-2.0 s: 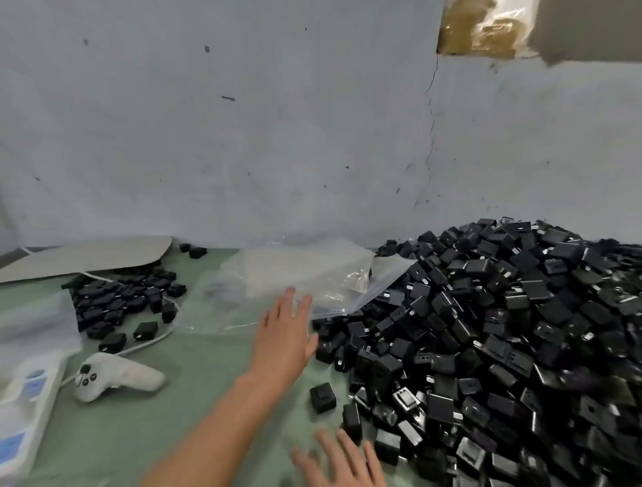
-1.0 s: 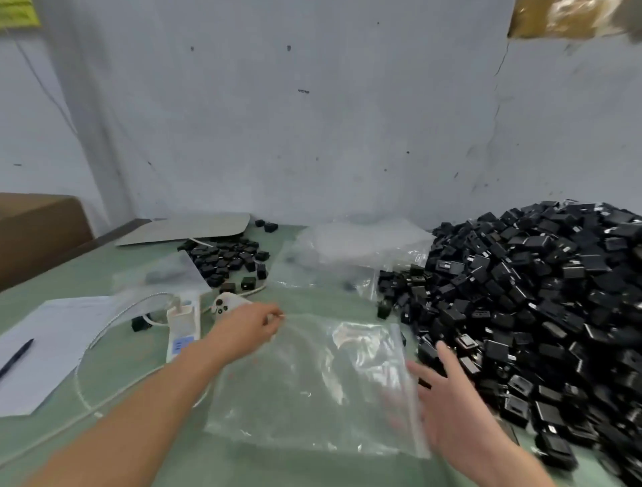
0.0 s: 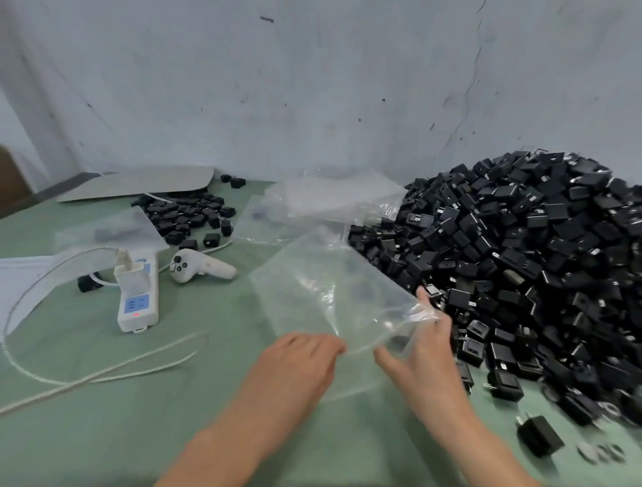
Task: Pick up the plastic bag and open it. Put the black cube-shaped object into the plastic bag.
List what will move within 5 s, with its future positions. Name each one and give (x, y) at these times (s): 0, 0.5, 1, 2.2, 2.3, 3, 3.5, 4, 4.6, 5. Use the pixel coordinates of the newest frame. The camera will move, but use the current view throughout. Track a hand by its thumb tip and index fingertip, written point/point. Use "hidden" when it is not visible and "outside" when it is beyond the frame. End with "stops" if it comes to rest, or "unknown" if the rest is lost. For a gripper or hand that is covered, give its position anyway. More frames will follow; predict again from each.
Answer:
clear zip plastic bag: (336, 306) (399, 292) (293, 277) (275, 314) (276, 312) (266, 298) (273, 307) (281, 310) (276, 321) (316, 329)
handful of black cube chargers: hidden hidden hidden (390, 317) (390, 317) (369, 314) (360, 339) (352, 355) (292, 351) (298, 350)
black cube charger: (362, 289) (362, 289) (362, 289) (362, 289) (362, 289) (362, 289) (362, 289) (362, 289) (393, 336) hidden
left hand: (330, 359)/(337, 362) (284, 308)/(280, 306) (271, 329)/(273, 339) (324, 339)/(315, 358) (324, 337)/(315, 357) (301, 324)/(295, 337) (329, 332)/(326, 343) (342, 329)/(345, 334) (335, 343)/(334, 338) (359, 360)/(371, 354)
right hand: (374, 346)/(399, 320) (381, 340)/(394, 340) (359, 314)/(344, 318) (374, 338)/(388, 299) (366, 320)/(379, 281) (355, 319)/(363, 310) (358, 309)/(348, 309) (341, 336)/(336, 328) (375, 335)/(378, 321) (351, 379)/(335, 352)

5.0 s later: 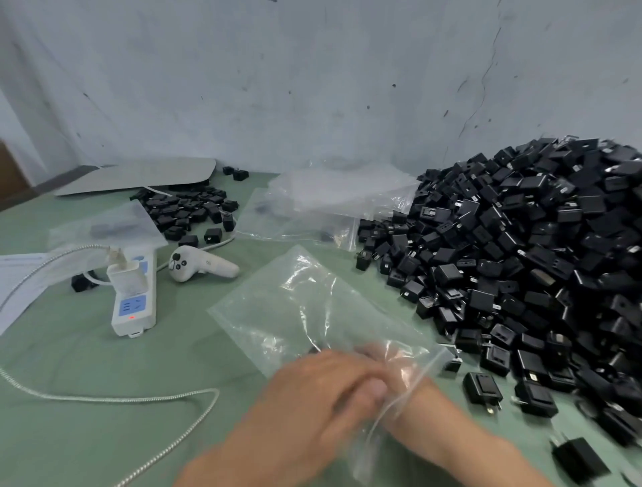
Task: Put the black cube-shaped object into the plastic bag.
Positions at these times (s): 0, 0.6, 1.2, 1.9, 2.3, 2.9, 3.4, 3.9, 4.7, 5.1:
clear zip plastic bag: (326, 336) (341, 358) (340, 356) (330, 343) (334, 345) (359, 353) (354, 353) (354, 359) (356, 362) (358, 351)
handful of black cube chargers: (306, 360) (314, 357) (314, 373) (308, 370) (317, 375) (321, 388) (317, 383) (319, 389) (310, 387) (293, 316)
left hand: (378, 379)/(389, 369) (260, 343)/(259, 323) (249, 345)/(253, 328) (243, 341)/(219, 298) (242, 352)/(234, 309) (243, 365)/(257, 338) (240, 361)/(256, 339) (240, 349)/(256, 312) (262, 334)/(268, 302) (264, 328)/(271, 293)
right hand: (364, 391)/(346, 360) (299, 345)/(293, 326) (284, 351)/(283, 338) (241, 322)/(258, 319) (280, 329)/(275, 309) (277, 318)/(273, 297) (284, 308)/(277, 294) (294, 309)/(275, 306) (299, 407)/(287, 380) (304, 314)/(297, 287)

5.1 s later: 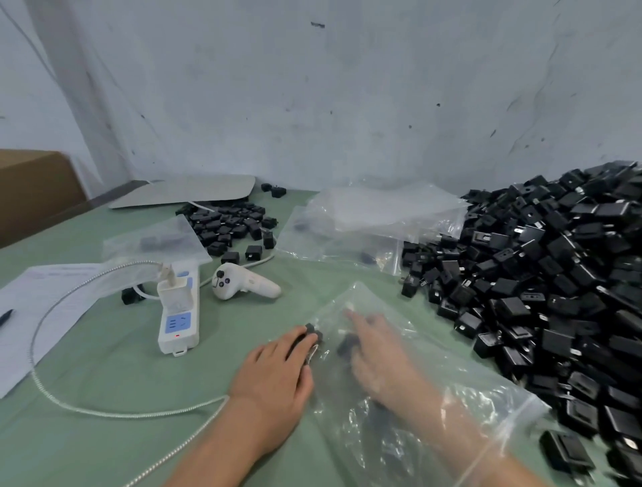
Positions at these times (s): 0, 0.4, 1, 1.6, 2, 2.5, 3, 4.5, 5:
handful of black cube chargers: (341, 346) (322, 334) (332, 328) (322, 332) (317, 334) (321, 339) (324, 337) (330, 335) (323, 335)
left hand: (309, 357)/(317, 319) (308, 358)/(316, 319) (320, 350)/(329, 316) (313, 354)/(310, 324) (310, 351)/(303, 320) (320, 349)/(329, 322) stops
right hand: (350, 344)/(341, 313) (342, 339)/(338, 318) (338, 328)/(331, 323) (320, 329)/(334, 327) (336, 323)/(349, 321) (346, 338)/(343, 307) (351, 333)/(349, 307) (356, 333)/(358, 315) (350, 317)/(354, 322)

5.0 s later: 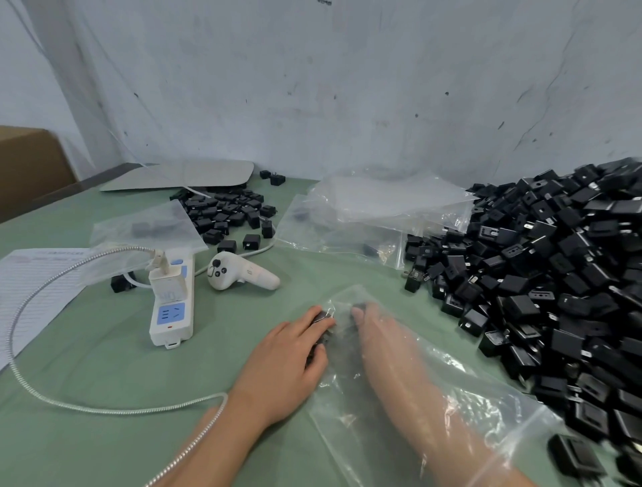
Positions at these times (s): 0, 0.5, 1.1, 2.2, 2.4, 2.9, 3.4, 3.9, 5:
clear zip plastic bag: (413, 397) (415, 395) (416, 395) (398, 393) (394, 395) (394, 396) (380, 380) (377, 385) (385, 379)
handful of black cube chargers: (325, 329) (335, 326) (328, 327) (311, 330) (309, 330) (307, 329) (304, 317) stops
black cube charger: (529, 410) (529, 410) (529, 410) (529, 410) (529, 410) (529, 410) (543, 420) (558, 431) (360, 318)
left hand: (321, 345)/(333, 317) (321, 343)/(333, 313) (324, 344)/(325, 305) (290, 382)/(286, 369) (291, 385)/(284, 383) (296, 407)/(305, 388) (301, 385)/(299, 372) (300, 379)/(295, 371) (303, 385)/(311, 379)
right hand: (354, 311)/(357, 316) (371, 321)/(365, 308) (350, 329)/(354, 291) (347, 350)/(339, 316) (337, 362)/(329, 325) (322, 378)/(305, 354) (507, 404)/(494, 421) (533, 449)/(531, 423) (361, 341)/(361, 305)

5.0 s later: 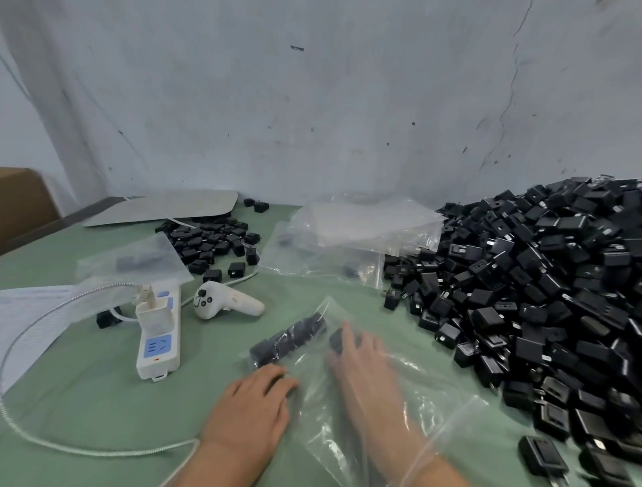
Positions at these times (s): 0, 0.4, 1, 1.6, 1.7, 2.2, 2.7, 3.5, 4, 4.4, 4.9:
clear zip plastic bag: (366, 397) (366, 397) (367, 395) (368, 396) (368, 396) (368, 396) (365, 393) (372, 395) (379, 403) stops
handful of black cube chargers: (288, 339) (288, 339) (288, 339) (288, 339) (288, 339) (288, 339) (288, 339) (304, 331) (312, 342) stops
black cube charger: (341, 339) (339, 338) (336, 326) (336, 323) (338, 323) (334, 320) (329, 314) (334, 320) (345, 329) (343, 331) (340, 334)
left hand: (287, 408)/(296, 403) (285, 408)/(297, 403) (284, 408)/(296, 403) (283, 409)/(293, 404) (284, 408)/(294, 404) (284, 407)/(293, 405) (285, 407)/(293, 404) (296, 347)/(301, 334) (309, 338)/(312, 327) (306, 350)/(310, 340) (308, 355)/(315, 330)
right hand: (343, 361)/(341, 327) (314, 383)/(312, 368) (319, 364)/(320, 353) (323, 357)/(333, 319) (323, 355)/(334, 318) (325, 356)/(329, 335) (322, 353)/(326, 320) (321, 355)/(315, 307) (330, 360)/(330, 340) (320, 352)/(336, 345) (328, 343)/(328, 334)

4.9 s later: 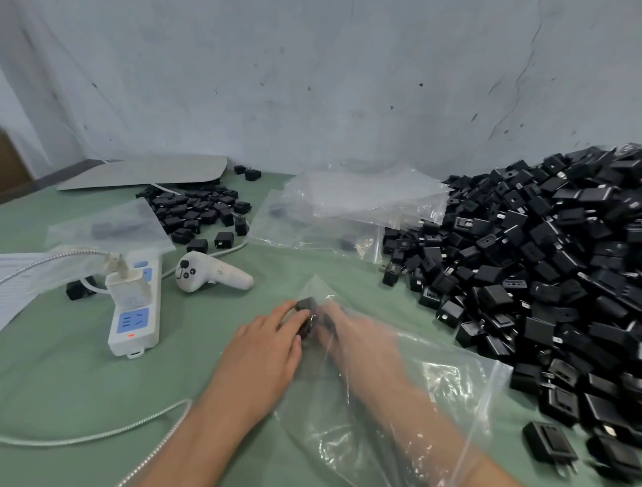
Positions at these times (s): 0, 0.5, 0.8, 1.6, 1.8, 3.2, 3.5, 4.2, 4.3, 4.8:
clear zip plastic bag: (379, 384) (379, 389) (378, 388) (378, 389) (377, 388) (357, 368) (350, 361) (356, 360) stops
handful of black cube chargers: (304, 317) (308, 313) (311, 318) (304, 317) (306, 315) (268, 326) stops
black cube charger: (335, 310) (332, 313) (332, 311) (327, 307) (325, 303) (301, 292) stops
left hand: (299, 332)/(307, 305) (307, 326)/(318, 297) (307, 326)/(315, 304) (305, 324)/(307, 295) (302, 324)/(307, 294) (251, 363)/(243, 332) (248, 360)/(236, 329) (207, 328)/(193, 301) (212, 328)/(198, 303) (215, 337)/(204, 309)
right hand: (322, 320)/(321, 310) (337, 318)/(339, 310) (322, 312)/(345, 315) (333, 346)/(334, 308) (319, 348)/(309, 316) (313, 323)/(297, 301) (409, 380)/(374, 353) (459, 360)/(472, 341) (465, 363)/(483, 343) (471, 373)/(475, 334)

